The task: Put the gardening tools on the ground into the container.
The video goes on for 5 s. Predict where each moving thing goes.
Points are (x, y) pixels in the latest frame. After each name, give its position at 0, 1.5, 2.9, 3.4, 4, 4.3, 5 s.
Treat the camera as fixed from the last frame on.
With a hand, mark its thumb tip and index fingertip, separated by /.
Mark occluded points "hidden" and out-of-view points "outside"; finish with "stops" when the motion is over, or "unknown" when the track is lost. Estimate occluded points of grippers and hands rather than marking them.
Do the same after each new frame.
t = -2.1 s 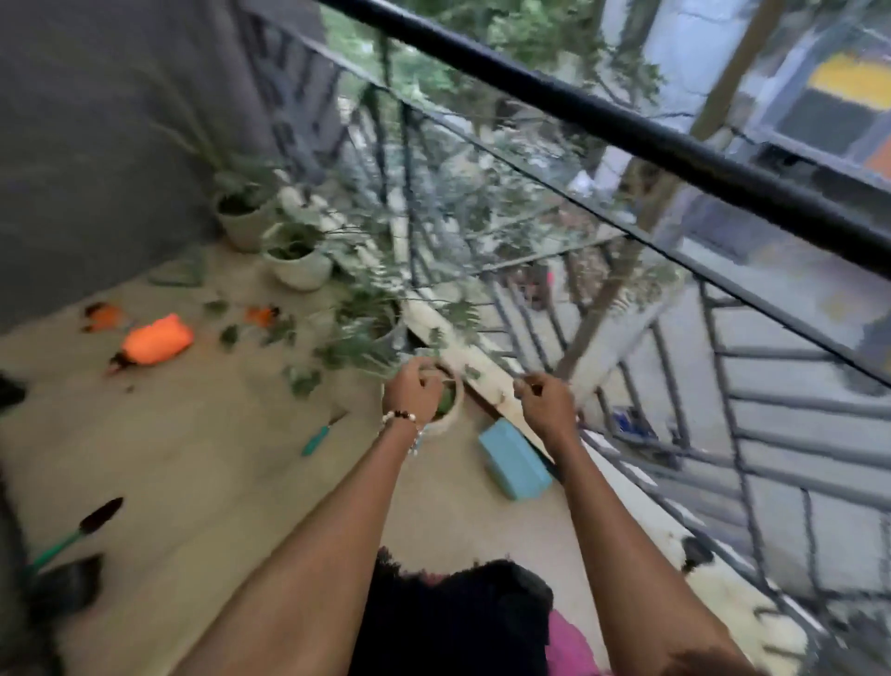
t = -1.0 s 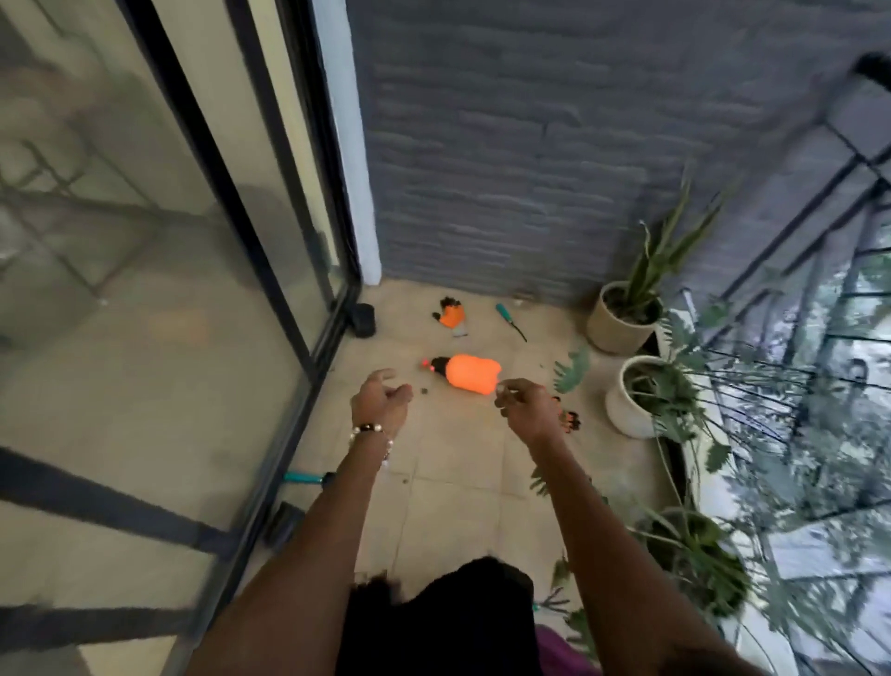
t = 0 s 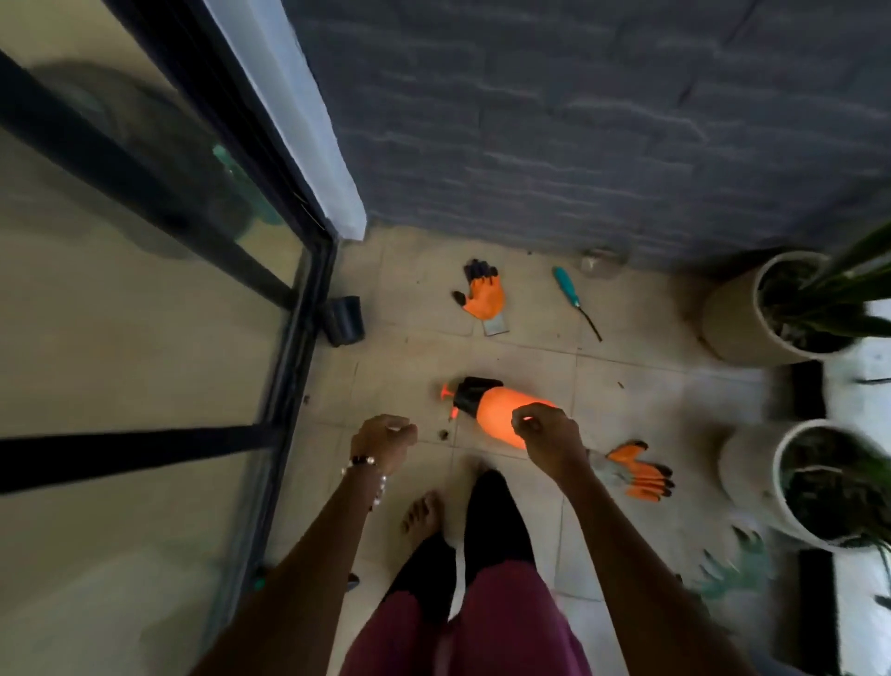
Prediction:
orange pump spray bottle: (500, 410) (536, 456) outside outside outside outside outside
left hand: (427, 428)/(417, 431) (540, 449)/(529, 450) unknown
right hand: (521, 428)/(512, 428) (617, 495)/(674, 428) unknown

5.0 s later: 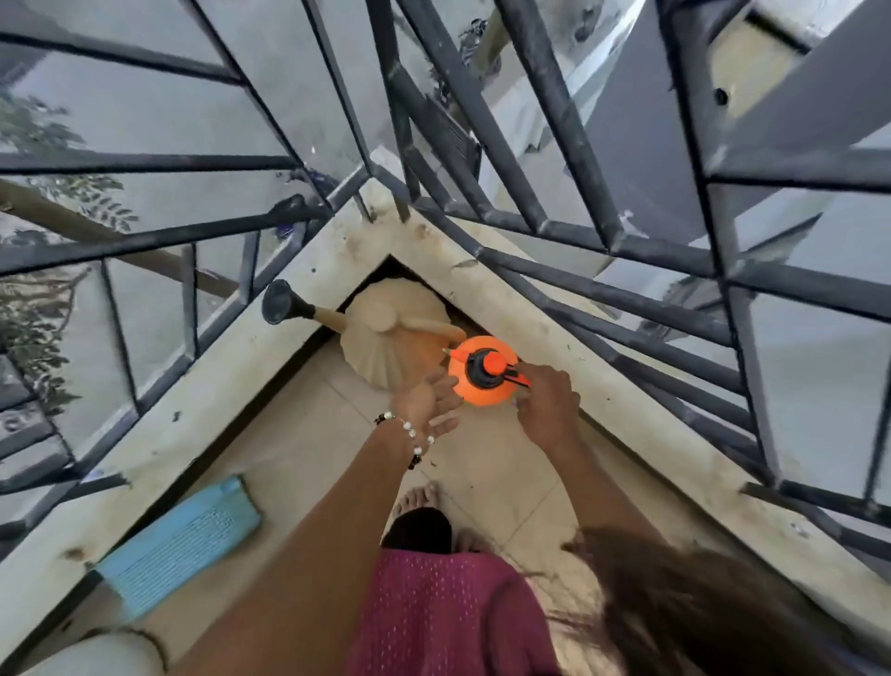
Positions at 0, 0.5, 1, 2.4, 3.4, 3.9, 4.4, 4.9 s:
light blue plastic tub: (178, 545) (178, 545) (178, 545) (171, 533) (576, 481) (589, 475) (574, 470) (574, 470)
left hand: (447, 389)/(458, 376) (159, 674)/outside outside (45, 611)/(71, 594) (536, 485)/(541, 450) (551, 485)/(536, 449) (586, 585)/(587, 561) outside
right hand: (519, 398)/(515, 363) (384, 577)/(373, 536) outside (176, 528)/(184, 516) (621, 548)/(630, 532) (644, 550)/(656, 534) (756, 649)/(744, 606) outside

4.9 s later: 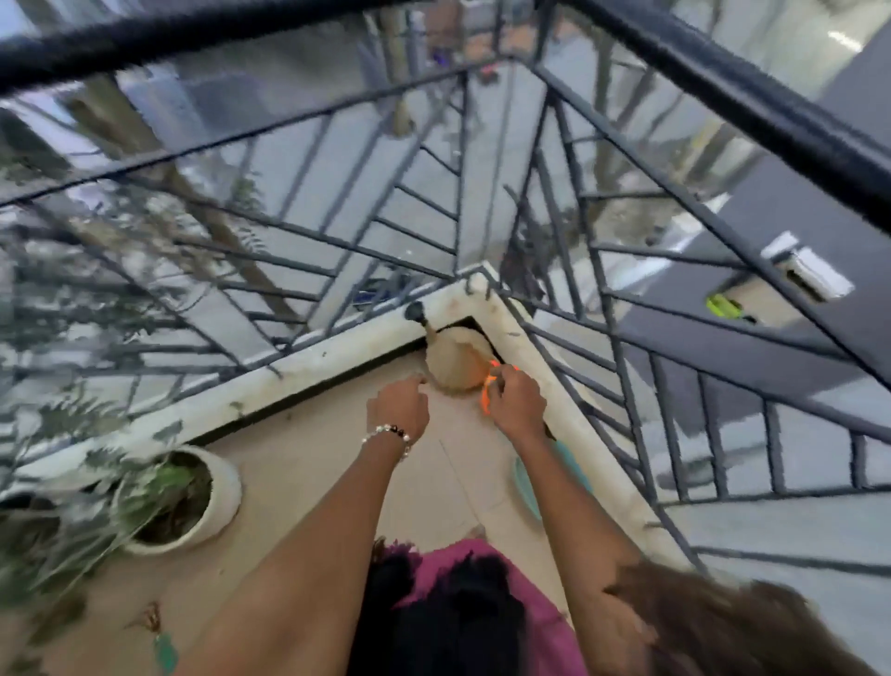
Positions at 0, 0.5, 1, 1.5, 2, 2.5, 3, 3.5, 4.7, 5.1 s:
left hand: (417, 392)/(423, 376) (23, 619)/(21, 591) outside outside outside outside outside outside outside outside
right hand: (492, 386)/(491, 372) (137, 534)/(150, 510) outside outside outside outside outside outside outside outside

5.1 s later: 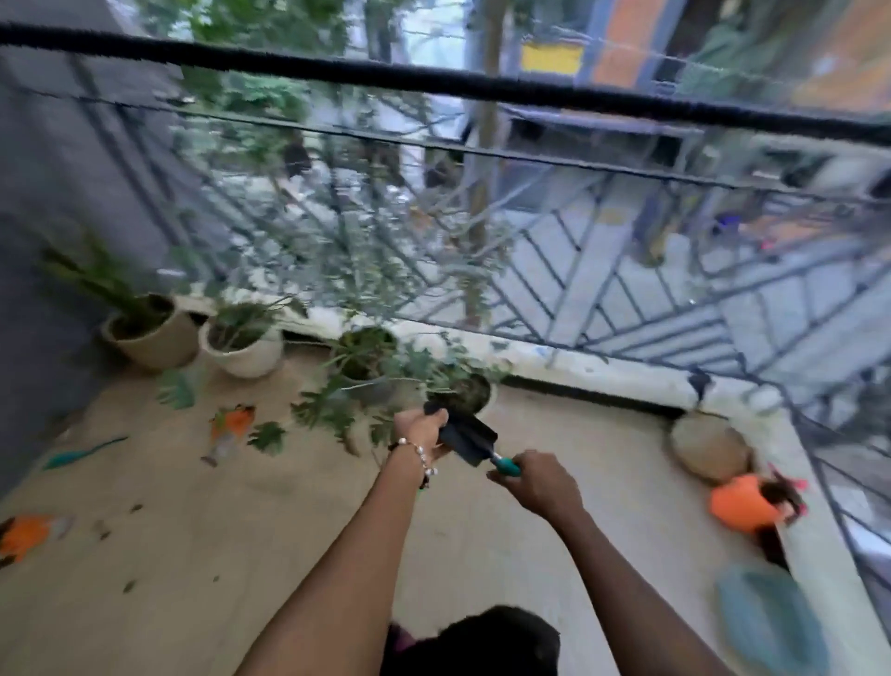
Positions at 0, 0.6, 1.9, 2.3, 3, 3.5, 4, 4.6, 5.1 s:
black trowels with teal handles: (484, 450) (776, 550) (818, 610) (769, 610) stops
left hand: (450, 418)/(443, 416) (760, 497)/(759, 495) (808, 565)/(812, 565) (763, 578)/(764, 566) (875, 552)/(872, 552) (874, 462)/(867, 456) (658, 402)/(646, 385) (387, 493)/(374, 481) (329, 499)/(315, 493)
right hand: (487, 472)/(512, 477) (795, 595)/(801, 607) (824, 633)/(822, 635) (771, 633)/(771, 632) outside outside (714, 407)/(707, 398) (449, 431)/(444, 425) (382, 461)/(384, 462)

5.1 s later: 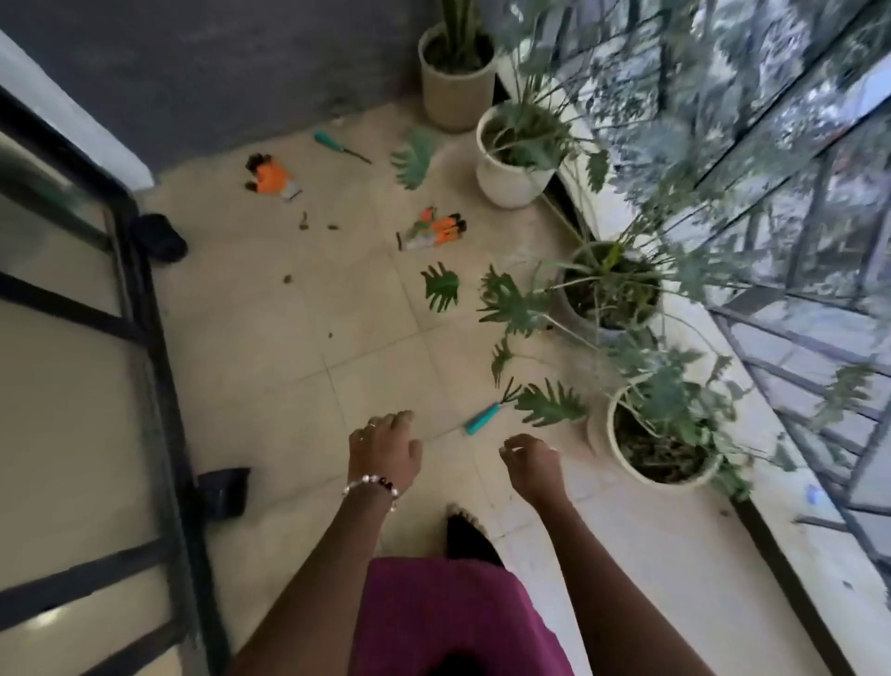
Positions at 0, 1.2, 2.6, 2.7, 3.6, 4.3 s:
hand rake with teal handle: (493, 410) (470, 424) outside outside outside outside
left hand: (414, 437)/(411, 410) (436, 418)/(423, 424) outside outside outside outside
right hand: (501, 451)/(502, 450) (479, 439)/(476, 455) outside outside outside outside

